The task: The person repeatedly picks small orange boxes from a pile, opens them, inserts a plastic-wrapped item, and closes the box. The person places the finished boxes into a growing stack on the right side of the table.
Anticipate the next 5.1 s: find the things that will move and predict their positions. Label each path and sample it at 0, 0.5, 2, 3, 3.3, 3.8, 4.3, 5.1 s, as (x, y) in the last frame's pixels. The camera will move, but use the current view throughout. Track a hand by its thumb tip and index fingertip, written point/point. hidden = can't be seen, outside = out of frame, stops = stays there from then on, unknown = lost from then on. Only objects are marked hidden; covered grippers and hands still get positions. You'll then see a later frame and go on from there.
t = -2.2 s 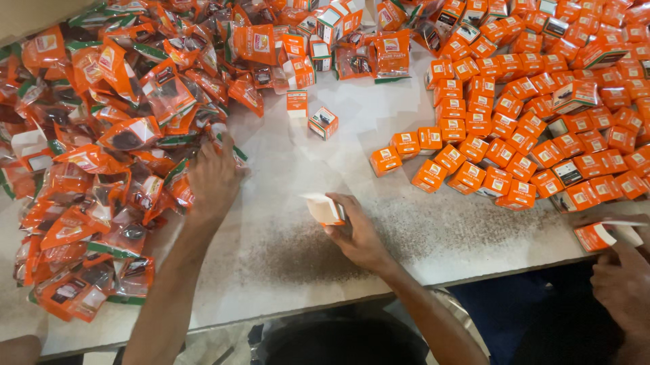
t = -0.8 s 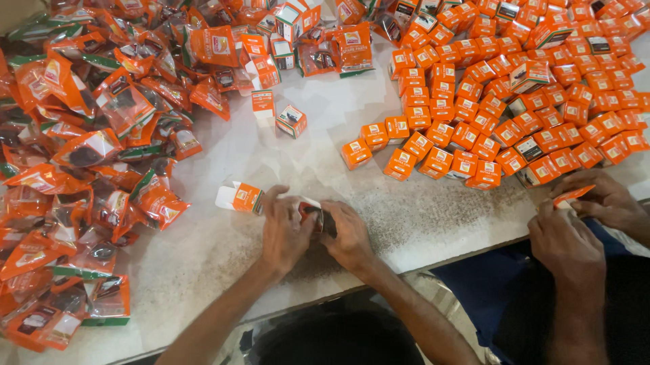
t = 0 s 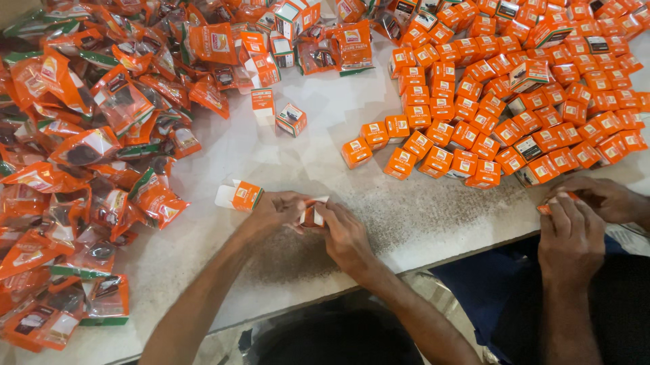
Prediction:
small orange box: (313, 214) (314, 216) (378, 139) stops
small orange box: (243, 197) (243, 197) (313, 196) (308, 215) (308, 217) (304, 213) (300, 209) (306, 216)
orange plastic packet: hidden hidden hidden (268, 169) (265, 208) (310, 221) (300, 211) hidden
left hand: (303, 204)/(314, 203) (311, 230)/(316, 205) (247, 150)/(253, 120) (276, 174)/(266, 146) (275, 207)/(271, 195) (299, 227)/(304, 210) (300, 206)/(301, 201) (301, 230)/(305, 210)
right hand: (329, 226)/(319, 206) (323, 227)/(324, 209) (311, 210)/(318, 179) (306, 236)/(316, 205) (305, 237)/(314, 207) (310, 234)/(315, 207) (308, 231)/(309, 205) (311, 225)/(317, 208)

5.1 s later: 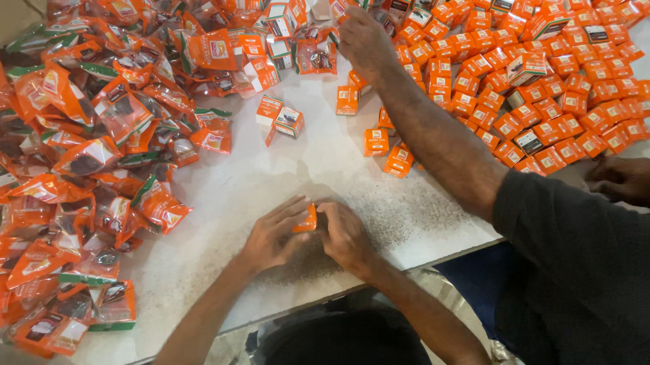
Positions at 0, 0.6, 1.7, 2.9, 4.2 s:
small orange box: (307, 218) (312, 214) (373, 153) stops
small orange box: (268, 113) (268, 113) (272, 145) (300, 207) (295, 209)
orange plastic packet: (211, 132) (211, 132) (211, 132) (298, 215) (294, 213)
left hand: (303, 231)/(306, 212) (303, 229)/(302, 223) (272, 147)/(267, 139) (291, 226)/(290, 210) (283, 203)/(292, 206)
right hand: (313, 227)/(318, 210) (313, 228)/(318, 210) (324, 198)/(331, 163) (318, 224)/(310, 200) (320, 221)/(303, 202)

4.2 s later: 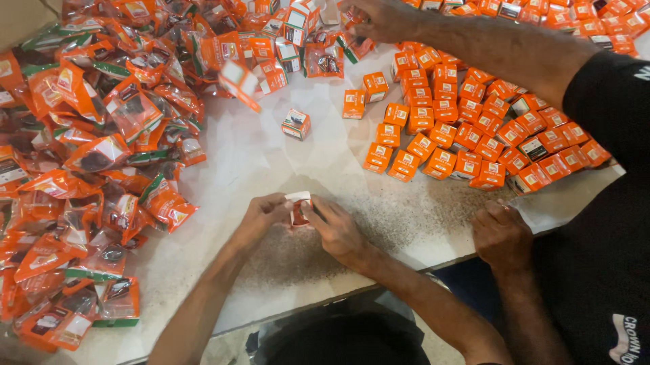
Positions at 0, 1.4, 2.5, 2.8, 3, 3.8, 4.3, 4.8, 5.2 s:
small orange box: (378, 157) (383, 134) (389, 127) stops
small orange box: hidden (276, 139) (316, 202) (316, 208) (314, 215) (315, 208) (309, 206) (311, 211) (312, 211)
orange plastic packet: hidden hidden hidden (257, 165) (254, 177) (313, 212) (312, 212) (312, 215) hidden
left hand: (288, 205)/(297, 208) (262, 145)/(260, 107) (250, 147)/(249, 120) (259, 180)/(247, 143) (258, 181)/(252, 167) (305, 236)/(318, 217) (308, 211)/(305, 202) (314, 205)/(309, 208) (304, 205)/(305, 212)
right hand: (324, 223)/(308, 204) (370, 150)/(380, 119) (324, 222)/(329, 190) (325, 224)/(331, 193) (324, 231)/(328, 201) (329, 232)/(327, 200) (330, 230)/(324, 199) (320, 228)/(323, 200) (333, 227)/(319, 205)

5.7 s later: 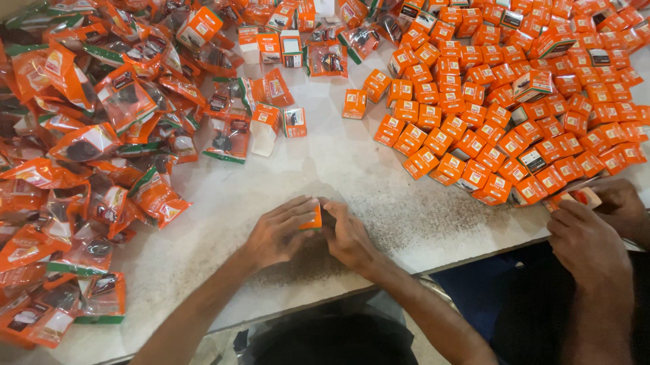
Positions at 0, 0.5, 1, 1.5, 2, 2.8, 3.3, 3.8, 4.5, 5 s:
small orange box: (311, 215) (314, 215) (396, 155) (396, 155) (396, 155) (396, 155) (396, 155) (396, 155) (396, 155) (381, 149)
small orange box: (265, 126) (265, 126) (263, 129) (311, 204) (316, 207) (315, 207) (312, 206) (313, 209) (305, 208) hidden
orange plastic packet: (227, 139) (227, 139) (227, 139) (220, 138) (283, 215) (314, 209) (314, 208) hidden hidden hidden
left hand: (304, 233)/(313, 215) (296, 243)/(308, 229) (255, 131)/(254, 126) (244, 137)/(223, 122) (295, 221)/(278, 214) (307, 210)/(296, 186) (302, 215)/(307, 205) (307, 211)/(315, 193) (318, 237)/(324, 231) (287, 152)/(273, 128)
right hand: (322, 225)/(326, 206) (319, 229)/(325, 193) (324, 207)/(347, 166) (319, 219)/(324, 188) (317, 229)/(321, 198) (315, 230)/(318, 199) (325, 223)/(315, 200) (327, 229)/(322, 210) (339, 232)/(352, 206) (374, 172)/(388, 143)

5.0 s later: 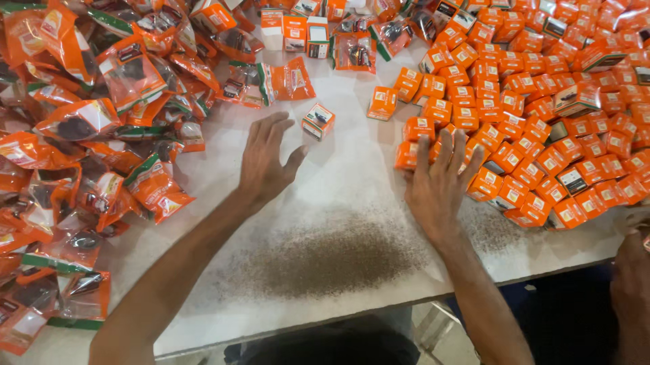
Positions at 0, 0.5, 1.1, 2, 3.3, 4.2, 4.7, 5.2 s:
small orange box: (318, 120) (406, 116) (428, 98) stops
small orange box: (295, 32) (296, 28) (350, 145) (333, 193) (321, 185) (317, 192) (318, 197) (319, 198)
orange plastic packet: (287, 80) (287, 80) (287, 80) (308, 194) (322, 187) (316, 199) hidden hidden
left hand: (303, 150)/(289, 123) (314, 58)/(316, 25) (350, 153)/(348, 151) (295, 202)/(300, 192) (324, 187)/(317, 181) (316, 188)/(317, 190) (314, 210)/(321, 190) (303, 226)/(321, 209)
right hand: (393, 179)/(413, 149) (385, 145)/(381, 122) (345, 172)/(369, 125) (336, 208)/(335, 177) (323, 211)/(327, 175) (332, 213)/(321, 187) (325, 210)/(337, 185) (327, 211)/(327, 171)

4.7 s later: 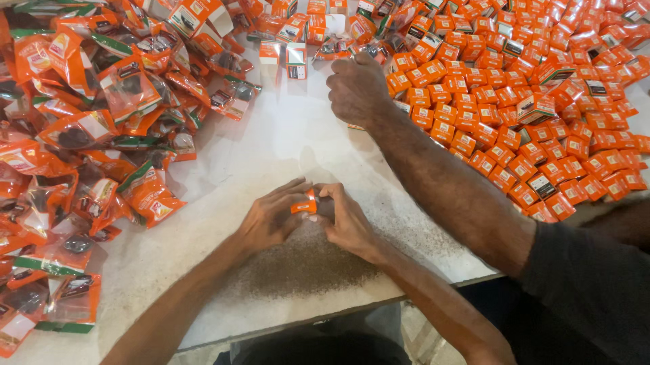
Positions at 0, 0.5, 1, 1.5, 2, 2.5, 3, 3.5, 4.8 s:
small orange box: (305, 204) (305, 204) (344, 168) (386, 129) stops
small orange box: (269, 59) (269, 59) (269, 59) (320, 172) (316, 186) (318, 179) (314, 183) (314, 185) (320, 189)
orange plastic packet: (234, 97) (234, 97) (234, 97) (234, 97) (245, 126) (318, 181) (319, 181) (321, 186) hidden
left hand: (302, 217)/(308, 198) (291, 233)/(308, 216) (278, 77)/(263, 39) (311, 162)/(316, 160) (256, 144)/(257, 127) (307, 207)/(315, 183) (317, 186)/(296, 162) (309, 176)/(306, 184) (313, 204)/(316, 188)
right hand: (312, 218)/(323, 194) (314, 219)/(313, 180) (329, 194)/(334, 162) (331, 192)/(327, 164) (316, 206)/(320, 169) (323, 208)/(321, 180) (317, 211)/(320, 177) (324, 205)/(319, 175) (319, 208)/(333, 186)

